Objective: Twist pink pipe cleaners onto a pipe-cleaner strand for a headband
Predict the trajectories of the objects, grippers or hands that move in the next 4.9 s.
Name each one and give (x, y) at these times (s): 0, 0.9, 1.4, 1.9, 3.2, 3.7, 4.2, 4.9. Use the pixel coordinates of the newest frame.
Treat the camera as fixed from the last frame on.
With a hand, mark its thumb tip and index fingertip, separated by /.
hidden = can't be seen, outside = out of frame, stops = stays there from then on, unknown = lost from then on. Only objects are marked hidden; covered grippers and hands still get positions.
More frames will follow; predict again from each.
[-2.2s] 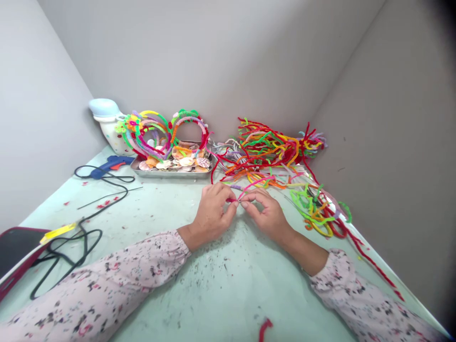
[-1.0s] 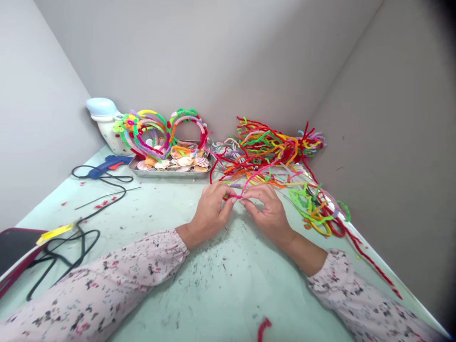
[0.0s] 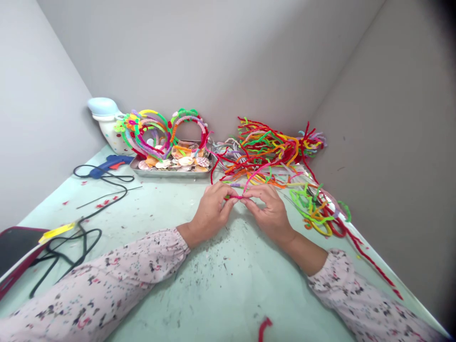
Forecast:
pink pipe cleaner: (247, 182) (245, 183) (244, 184) (242, 184) (240, 189) (241, 189) (240, 192) (239, 198)

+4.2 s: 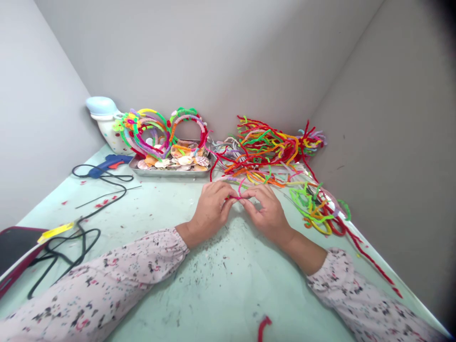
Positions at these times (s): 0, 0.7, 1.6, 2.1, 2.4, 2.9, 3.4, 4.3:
pink pipe cleaner: (239, 191) (239, 197) (239, 200) (241, 203) (241, 203) (242, 204) (240, 203) (239, 208)
right hand: (243, 201)/(241, 198) (243, 201)/(241, 200) (244, 200)/(244, 202) (247, 200)/(242, 203) (247, 200)/(243, 204) (248, 199)/(243, 203) (251, 195)/(246, 193) (247, 198)/(243, 196)

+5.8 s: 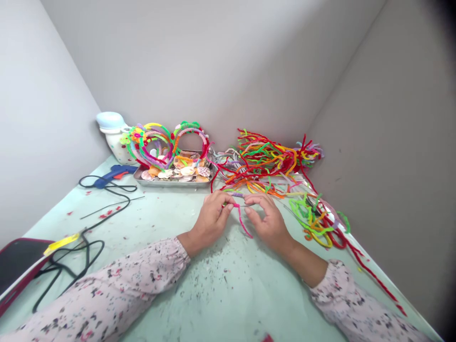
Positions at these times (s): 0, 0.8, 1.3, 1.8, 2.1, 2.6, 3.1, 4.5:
pink pipe cleaner: (240, 217) (242, 221) (247, 220) (247, 208) (246, 208) (246, 209) (245, 206) (245, 204)
left hand: (233, 205)/(235, 206) (235, 207)/(238, 209) (235, 208)/(238, 211) (235, 210)/(239, 212) (234, 208)/(237, 211) (237, 213)/(238, 210) stops
right hand: (248, 209)/(246, 205) (244, 212)/(244, 208) (244, 212)/(244, 210) (241, 213)/(243, 211) (242, 212)/(242, 209) (245, 212)/(243, 209) (243, 214)/(241, 212) (245, 211)/(246, 219)

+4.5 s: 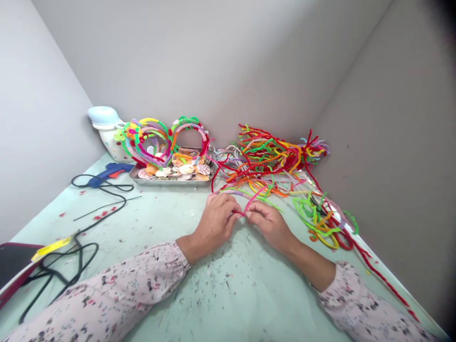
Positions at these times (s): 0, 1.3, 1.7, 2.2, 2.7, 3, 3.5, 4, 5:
pink pipe cleaner: (248, 204) (244, 199) (243, 201) (241, 208) (242, 208) (243, 210) (242, 212) (240, 215) (240, 218)
right hand: (248, 211)/(249, 220) (246, 211)/(244, 208) (246, 212)/(243, 208) (246, 212)/(244, 211) (247, 211)/(245, 210) (248, 211)/(246, 212) (248, 212)/(245, 214) (250, 209)/(247, 207) (249, 209)/(246, 210)

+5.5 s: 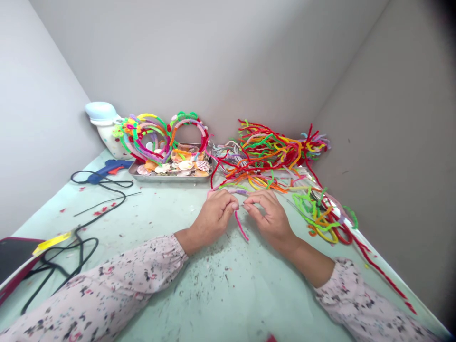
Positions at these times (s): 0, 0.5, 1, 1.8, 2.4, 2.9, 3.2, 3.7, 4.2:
pink pipe cleaner: (237, 219) (238, 215) (245, 204) (245, 206) (241, 208) (238, 216) (238, 218) (239, 213) (239, 213)
left hand: (238, 203)/(237, 212) (235, 201)/(239, 207) (229, 196)/(238, 189) (233, 199)/(235, 199) (235, 202)/(238, 200) (237, 203)/(238, 211) (236, 203)/(237, 212) (236, 208)/(240, 202) (238, 207)/(240, 201)
right hand: (246, 206)/(245, 206) (249, 204)/(247, 204) (258, 196)/(254, 197) (255, 197)/(252, 196) (252, 200)/(249, 199) (247, 205)/(244, 204) (247, 206)/(245, 204) (249, 202)/(246, 203) (249, 202)/(246, 203)

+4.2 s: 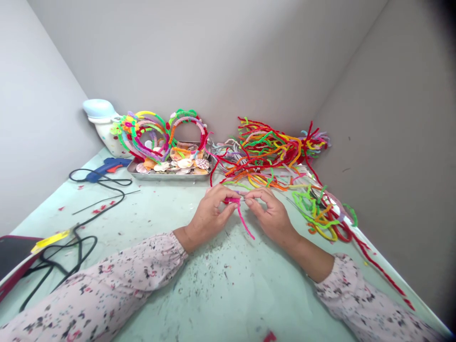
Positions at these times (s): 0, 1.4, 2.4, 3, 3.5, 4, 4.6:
pink pipe cleaner: (239, 211) (247, 205) (243, 197) (241, 196) stops
left hand: (237, 204)/(240, 199) (239, 206)/(238, 205) (236, 205)/(236, 203) (234, 205)/(234, 206) (236, 204)/(236, 202) (234, 203)/(233, 206) (232, 200)/(235, 201)

